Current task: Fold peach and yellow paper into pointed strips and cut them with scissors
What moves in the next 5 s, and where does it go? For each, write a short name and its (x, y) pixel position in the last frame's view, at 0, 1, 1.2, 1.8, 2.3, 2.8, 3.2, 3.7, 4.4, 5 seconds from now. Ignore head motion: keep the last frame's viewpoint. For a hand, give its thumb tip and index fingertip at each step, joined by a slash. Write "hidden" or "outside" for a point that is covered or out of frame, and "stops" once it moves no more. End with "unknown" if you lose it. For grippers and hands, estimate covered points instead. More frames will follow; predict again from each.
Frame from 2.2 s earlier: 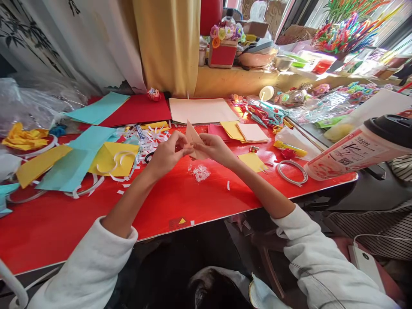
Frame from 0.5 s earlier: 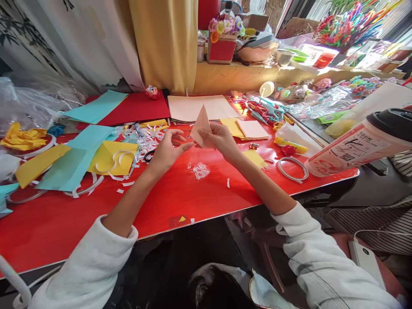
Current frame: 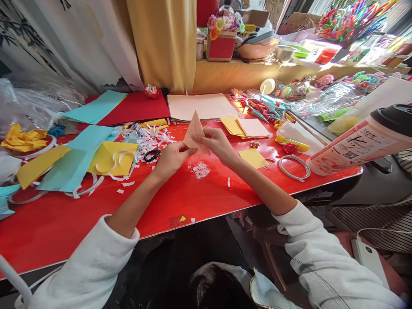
folded peach paper: (195, 134) (196, 136) (195, 135) (196, 135) (185, 135) (179, 132) (181, 130) (184, 133) stops
left hand: (197, 149)/(194, 153) (192, 142)/(189, 147) (192, 142)/(189, 147) (199, 150)/(191, 148) (190, 139)/(185, 141) (184, 136)/(182, 133) (188, 139)/(184, 135) (190, 143)/(185, 139) (194, 149)/(191, 146) (190, 148)/(187, 147)
right hand: (192, 135)/(196, 142) (194, 138)/(195, 145) (193, 137)/(196, 145) (193, 136)/(194, 144) (201, 125)/(192, 129) (198, 144)/(189, 146) (190, 144)/(188, 146) (188, 142)/(187, 147) (188, 143)/(193, 146) (187, 144)/(195, 151)

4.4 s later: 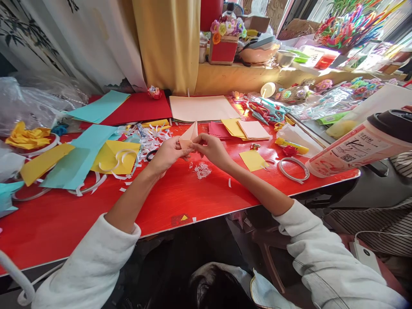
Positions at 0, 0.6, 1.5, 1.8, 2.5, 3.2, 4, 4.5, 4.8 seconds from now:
folded peach paper: (189, 136) (187, 137) (180, 141) (179, 140) (183, 149) (184, 144) (188, 144) (192, 142) (193, 143)
left hand: (197, 149)/(193, 146) (193, 148)/(189, 148) (186, 142)/(184, 144) (184, 140)/(182, 142) (187, 141)/(186, 141) (188, 145)/(186, 141) (188, 139)/(186, 138) (186, 143)/(188, 135) (186, 142)/(188, 135)
right hand: (191, 144)/(195, 147) (190, 145)/(197, 152) (183, 154)/(187, 161) (183, 156)/(186, 162) (190, 144)/(193, 153) (189, 145)/(188, 150) (191, 148)/(191, 151) (199, 139)/(190, 135) (199, 139)/(193, 136)

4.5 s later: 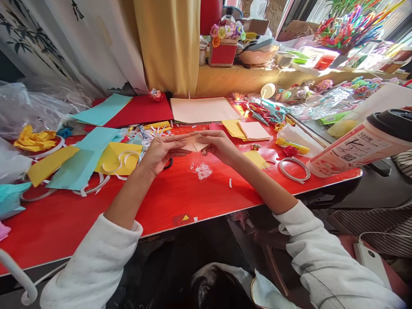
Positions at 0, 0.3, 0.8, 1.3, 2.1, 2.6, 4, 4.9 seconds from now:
left hand: (187, 145)/(188, 136) (187, 143)/(189, 136) (187, 143)/(190, 137) (191, 143)/(194, 142) (190, 140)/(190, 147) (182, 134)/(185, 149) (179, 137)/(183, 134) (178, 130)/(181, 134)
right hand: (200, 140)/(191, 136) (200, 140)/(194, 138) (196, 139)/(194, 139) (196, 139)/(196, 146) (195, 143)/(195, 147) (196, 141)/(195, 145) stops

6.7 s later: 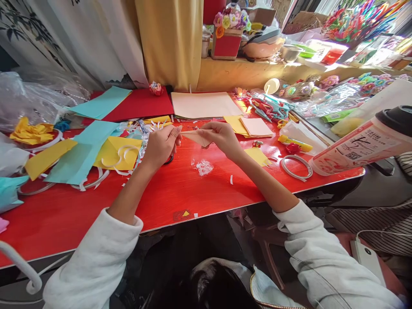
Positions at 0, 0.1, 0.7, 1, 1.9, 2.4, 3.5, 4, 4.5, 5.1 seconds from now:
folded peach paper: (196, 136) (195, 138) (194, 150) (190, 145) (193, 137) (190, 139) (193, 143) (194, 143) (191, 145) (188, 146)
left hand: (182, 126)/(182, 139) (185, 127)/(186, 138) (188, 140)/(186, 145) (189, 134)/(190, 139) (197, 140)/(191, 129) (194, 142)/(196, 132) (196, 143)/(195, 139) (194, 141)/(193, 140) (191, 138)/(188, 135) (189, 138)/(186, 139)
right hand: (200, 130)/(199, 135) (199, 131)/(198, 136) (195, 145)/(199, 152) (192, 145)/(193, 151) (198, 130)/(203, 136) (198, 138)/(202, 138) (196, 142)/(194, 148) (199, 140)/(192, 148) (195, 146)/(192, 154) (192, 150)/(192, 159)

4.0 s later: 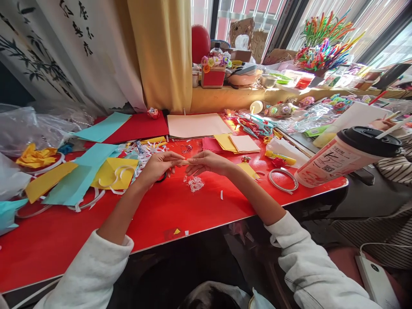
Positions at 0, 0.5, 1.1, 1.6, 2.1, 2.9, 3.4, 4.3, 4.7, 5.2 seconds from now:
folded peach paper: (184, 162) (182, 164) (180, 165) (178, 166) (178, 166) (177, 164) (175, 162) (180, 160) stops
left hand: (184, 161)/(184, 159) (182, 158)/(180, 155) (180, 158)/(178, 159) (181, 159)/(178, 156) (180, 157)/(176, 163) (179, 157)/(177, 161) (178, 155)/(175, 159) (183, 159)/(180, 165) stops
right hand: (189, 160)/(183, 167) (185, 166)/(184, 172) (182, 169)/(183, 177) (183, 175)/(184, 181) (180, 172)/(182, 177) (181, 176)/(182, 181) (181, 174)/(182, 181) (179, 168)/(186, 177) (179, 165)/(185, 171) (179, 166)/(187, 172)

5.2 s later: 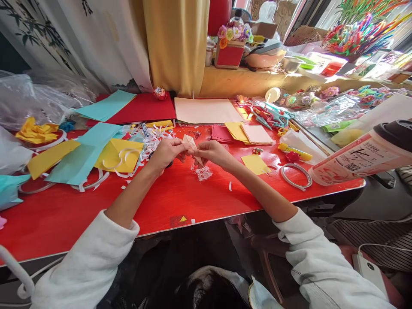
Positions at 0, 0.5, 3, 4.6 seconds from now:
left hand: (192, 147)/(191, 152) (191, 144)/(189, 150) (188, 144)/(185, 140) (193, 145)/(190, 154)

